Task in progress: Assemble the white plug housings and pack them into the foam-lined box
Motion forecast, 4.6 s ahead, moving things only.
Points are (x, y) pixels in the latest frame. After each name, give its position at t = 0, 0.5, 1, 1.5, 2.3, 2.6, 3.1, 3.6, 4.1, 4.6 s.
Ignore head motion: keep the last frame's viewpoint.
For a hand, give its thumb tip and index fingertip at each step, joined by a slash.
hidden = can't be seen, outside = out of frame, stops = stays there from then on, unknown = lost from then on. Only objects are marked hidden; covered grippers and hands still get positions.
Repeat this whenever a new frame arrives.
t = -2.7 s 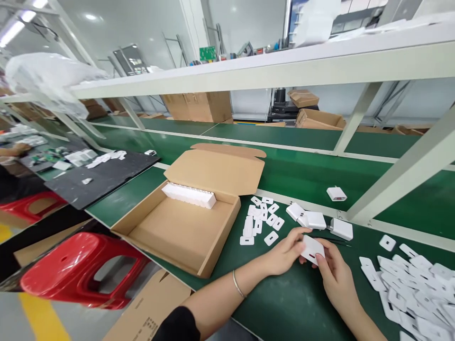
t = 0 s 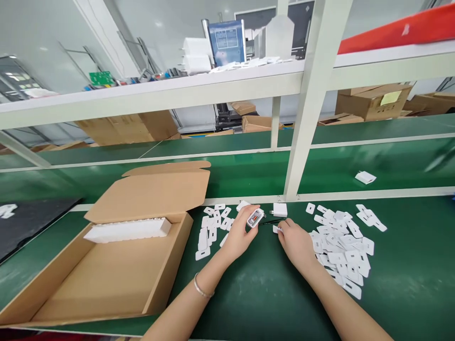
white charger housing: (255, 218) (248, 241) (245, 245) (249, 247) (252, 246) (253, 247) (252, 245) (251, 239) (204, 220) (169, 224)
white slotted cover plate: (277, 229) (261, 231) (258, 239) (250, 249) (252, 252) (253, 251) (253, 251) (249, 250) (198, 219) hidden
left hand: (253, 223)/(261, 208) (248, 249)/(250, 234) (246, 253)/(250, 238) (250, 247)/(253, 240) (248, 245)/(260, 239) (246, 244)/(261, 239) (249, 247)/(259, 237) (239, 231)/(254, 226) (207, 223)/(197, 217) (173, 227)/(166, 224)
right hand: (281, 228)/(279, 231) (263, 229)/(263, 229) (260, 233)/(260, 235) (253, 242)/(255, 232) (254, 240)/(252, 241) (255, 240)/(254, 242) (255, 239)/(253, 240) (252, 244)/(251, 228) (264, 229)/(269, 222) (264, 240)/(259, 237)

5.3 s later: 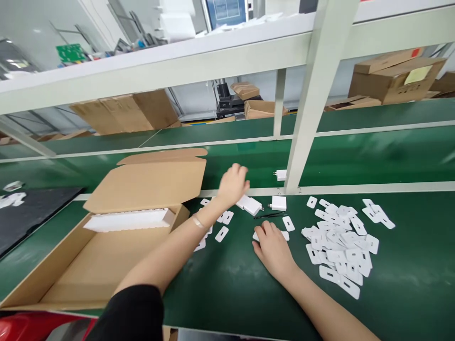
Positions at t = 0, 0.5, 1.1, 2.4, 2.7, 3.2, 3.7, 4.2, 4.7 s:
white charger housing: (282, 175) (266, 189) (235, 214) (246, 225) (246, 226) (250, 232) (251, 229) (250, 230) (252, 226)
white slotted cover plate: (257, 237) (259, 237) (260, 234) (244, 224) (243, 225) (247, 233) stops
left hand: (244, 181)/(245, 173) (279, 176)/(284, 168) (245, 217)/(241, 204) (246, 227)/(253, 217) (245, 226)/(252, 219) (246, 234)/(255, 224) (246, 232)/(255, 222) (243, 232)/(253, 225) (248, 231)/(253, 216)
right hand: (259, 240)/(255, 236) (261, 240)/(260, 237) (268, 235)/(263, 234) (257, 231)/(245, 220) (251, 234)/(250, 219) (258, 227)/(252, 231) (251, 234)/(253, 227) (251, 231)/(250, 228) (253, 232)/(255, 223)

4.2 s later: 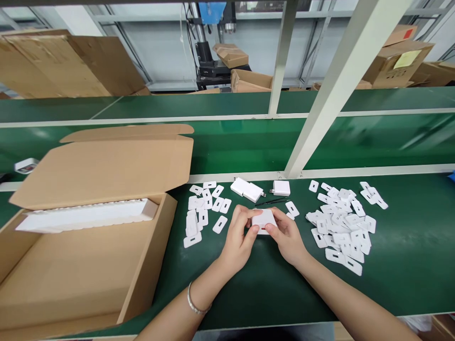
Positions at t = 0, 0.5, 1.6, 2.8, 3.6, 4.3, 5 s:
white charger housing: (264, 221) (266, 216) (107, 220) (146, 204) hidden hidden hidden
white charger housing: (240, 187) (240, 187) (240, 187) (240, 187) (240, 182) (244, 216) (241, 221)
white slotted cover plate: hidden hidden hidden hidden (281, 216) (271, 217) (272, 214)
left hand: (254, 223)/(263, 214) (260, 222)/(262, 204) (125, 224)/(119, 214) (148, 209)/(149, 190) (244, 196)/(250, 182) (245, 227)/(248, 201) (248, 230)/(245, 207)
right hand: (264, 222)/(259, 217) (265, 222)/(264, 212) (268, 217)/(268, 200) (277, 211)/(279, 208) (278, 215)/(279, 210) (273, 216)/(269, 218) (272, 212)/(267, 208)

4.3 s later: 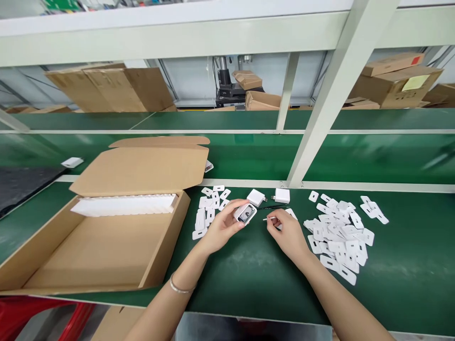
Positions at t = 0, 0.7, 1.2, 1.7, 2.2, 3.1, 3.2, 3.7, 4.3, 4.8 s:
white charger housing: (245, 213) (241, 218) (224, 205) (224, 221) (246, 221) (245, 225) (243, 224) (227, 212) (223, 220) (226, 221)
small circuit board with USB port: (246, 215) (246, 219) (230, 205) (232, 216) (242, 221) (255, 227) (254, 227) (259, 228) (262, 231) (262, 227)
left hand: (244, 222)/(249, 202) (247, 226)/(247, 207) (226, 208)/(220, 196) (222, 224)/(218, 212) (247, 228)/(254, 217) (248, 224)/(250, 217) (242, 219)/(244, 213) (225, 209)/(227, 204) (222, 213)/(233, 209) (224, 214)/(234, 210)
right hand: (271, 219)/(268, 221) (271, 216)/(267, 213) (276, 214)/(272, 210) (278, 213)/(272, 210) (277, 214)/(272, 211) (254, 234)/(255, 222) (255, 232)/(257, 220) (261, 229)/(268, 230) (264, 236)/(264, 227) (258, 231)/(260, 221)

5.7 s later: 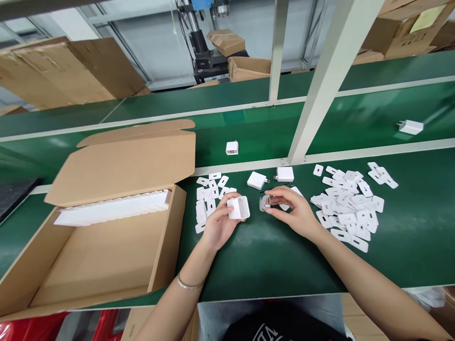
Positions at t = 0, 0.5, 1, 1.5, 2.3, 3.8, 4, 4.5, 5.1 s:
white charger housing: (238, 207) (244, 212) (245, 215) (245, 216) (246, 215) (257, 219) stops
white slotted cover plate: (284, 206) (284, 206) (284, 206) (284, 206) (284, 206) (284, 206) (284, 206) (286, 200) (271, 203)
small circuit board with USB port: (265, 203) (256, 222) (256, 223) (256, 224) (258, 215) (258, 219) (258, 218) (256, 213) (255, 215)
left hand: (234, 206)/(238, 198) (241, 211)/(247, 202) (241, 212)/(248, 204) (242, 212)/(249, 204) (244, 211)/(251, 203) (263, 226)/(262, 208) (262, 223)/(261, 207) (250, 210)/(264, 206) (249, 204)/(262, 212)
right hand: (267, 210)/(264, 195) (260, 235)/(258, 215) (260, 236)/(256, 215) (260, 236)/(254, 214) (262, 225)/(259, 205) (256, 216)/(258, 210) (255, 214)/(257, 211) (291, 206)/(285, 201) (275, 208)/(271, 202)

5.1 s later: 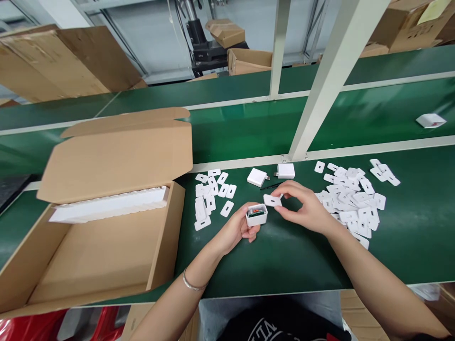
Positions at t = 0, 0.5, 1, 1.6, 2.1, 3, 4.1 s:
white slotted cover plate: (273, 201) (262, 214) (260, 225) (258, 218) (256, 224) (259, 224) (251, 222)
left hand: (250, 202)/(263, 209) (257, 213)/(267, 210) (259, 221)/(267, 212) (252, 209)/(264, 211) (255, 217)/(264, 210) (253, 219)/(268, 212) (246, 202)/(252, 188)
right hand: (276, 206)/(272, 200) (267, 217)/(254, 209) (258, 217)/(258, 215) (263, 206)/(262, 221) (257, 217)/(256, 214) (260, 216)/(256, 215) (254, 221)/(248, 200)

